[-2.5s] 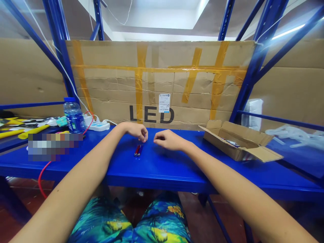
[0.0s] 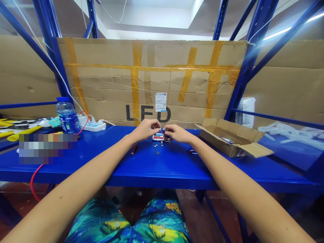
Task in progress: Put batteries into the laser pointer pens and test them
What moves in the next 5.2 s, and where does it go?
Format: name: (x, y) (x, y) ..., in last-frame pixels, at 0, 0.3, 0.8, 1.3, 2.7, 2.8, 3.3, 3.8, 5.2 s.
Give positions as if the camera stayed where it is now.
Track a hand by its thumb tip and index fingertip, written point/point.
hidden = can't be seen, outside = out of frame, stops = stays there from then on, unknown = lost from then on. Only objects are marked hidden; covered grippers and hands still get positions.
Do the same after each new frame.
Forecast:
left hand: (159, 131)/(160, 130) (163, 129)/(164, 130) (156, 143)/(158, 144) (157, 143)/(159, 143) (156, 135)/(161, 136) (154, 141)/(159, 142) (152, 145)/(151, 146) (160, 131)/(162, 132) (157, 153)/(160, 154)
right hand: (165, 133)/(165, 135) (164, 132)/(164, 134) (168, 134)/(164, 134) (168, 137)/(164, 137) (166, 138)/(163, 136) (166, 139)/(163, 137) (165, 140)/(163, 138) (164, 140)/(162, 139) (164, 135)/(163, 136)

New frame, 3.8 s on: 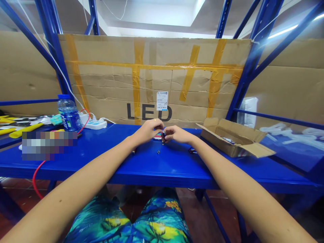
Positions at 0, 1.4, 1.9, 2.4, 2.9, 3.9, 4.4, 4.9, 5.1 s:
small silver end cap: (158, 153) (160, 151) (160, 140) (159, 129) (160, 129) (160, 130) hidden hidden hidden
left hand: (161, 130)/(163, 131) (158, 152)/(161, 153) (161, 131)/(160, 131) (161, 129)/(160, 131) (162, 130)/(161, 131) stops
right hand: (165, 139)/(163, 138) (165, 134)/(164, 135) (163, 134)/(163, 138) (162, 131)/(164, 131) (163, 131)/(163, 131) (161, 132)/(165, 130) (165, 130)/(164, 133) (164, 131)/(166, 131) (165, 132)/(165, 133)

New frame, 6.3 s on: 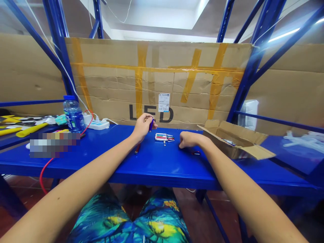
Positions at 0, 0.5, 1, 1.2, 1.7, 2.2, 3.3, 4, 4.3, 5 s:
blue laser pointer pen: (151, 125) (163, 132) (163, 131) (164, 129) (164, 130) stops
small carabiner clip: (180, 142) (168, 134) hidden hidden hidden (172, 139) hidden hidden hidden hidden
left hand: (152, 118)/(153, 117) (168, 134)/(169, 134) (166, 133)/(167, 131) (164, 133)/(167, 128) (164, 134)/(164, 129) (162, 130)/(161, 128) (140, 109)/(158, 116) (142, 110)/(160, 119) stops
right hand: (182, 147)/(184, 146) (167, 135)/(169, 136) (167, 131)/(167, 136) (168, 131)/(164, 135) (169, 136)/(164, 136) (169, 133)/(166, 134) (165, 130)/(171, 135) stops

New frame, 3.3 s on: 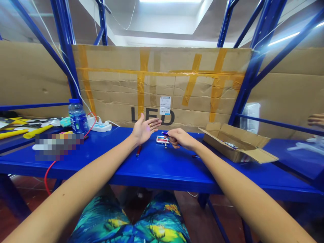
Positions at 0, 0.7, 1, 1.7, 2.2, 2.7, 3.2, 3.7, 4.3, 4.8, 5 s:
left hand: (142, 112)/(159, 118) (144, 112)/(161, 121) (145, 113)/(162, 121) (146, 113)/(162, 123) (147, 114)/(162, 123) (147, 113)/(162, 123) (146, 113)/(162, 123) (152, 115)/(163, 125) (162, 129)/(162, 129) (161, 131)/(162, 131) (161, 134)/(162, 134)
right hand: (166, 133)/(172, 138) (165, 133)/(173, 138) (165, 134)/(173, 138) (165, 135)/(172, 138) (164, 135)/(172, 138) (167, 134)/(170, 137) (167, 134)/(167, 138) (166, 133)/(170, 138) (170, 131)/(171, 128) (171, 132)/(170, 134) (171, 134)/(169, 135)

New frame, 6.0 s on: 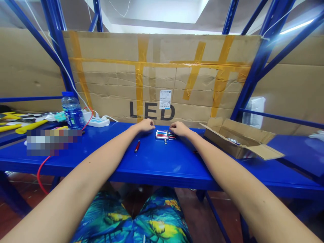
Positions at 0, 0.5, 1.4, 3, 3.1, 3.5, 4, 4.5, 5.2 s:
red laser pointer pen: (138, 146) (155, 141) (183, 135) (173, 133) (173, 133) (172, 135) (172, 134) (172, 135) (172, 132)
left hand: (155, 129)/(154, 129) (139, 143)/(142, 140) (164, 140)/(167, 142) (165, 135)/(168, 136) (163, 139)/(166, 141) (164, 142)/(167, 145) (169, 133)/(172, 134) (165, 144)/(168, 146) (169, 129)/(171, 129)
right hand: (170, 129)/(169, 131) (133, 150)/(135, 150) (182, 136)/(183, 132) (175, 135)/(171, 134) (175, 135)/(171, 135) (175, 137)/(171, 137) (174, 139)/(171, 138) (176, 138)/(172, 137) (172, 134)/(171, 133)

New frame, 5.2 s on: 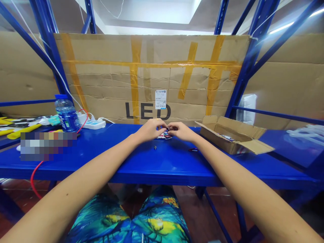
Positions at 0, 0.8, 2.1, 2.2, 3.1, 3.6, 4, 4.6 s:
small silver end cap: (155, 148) (158, 127) (162, 132) (162, 133) stops
left hand: (165, 128)/(167, 129) (157, 130)/(158, 130) (161, 133)/(162, 135) (161, 134)/(162, 135) stops
right hand: (169, 133)/(167, 132) (169, 133)/(163, 132) (163, 134)/(167, 133) (163, 134)/(167, 134) (165, 133)/(167, 139) (163, 136)/(167, 135) stops

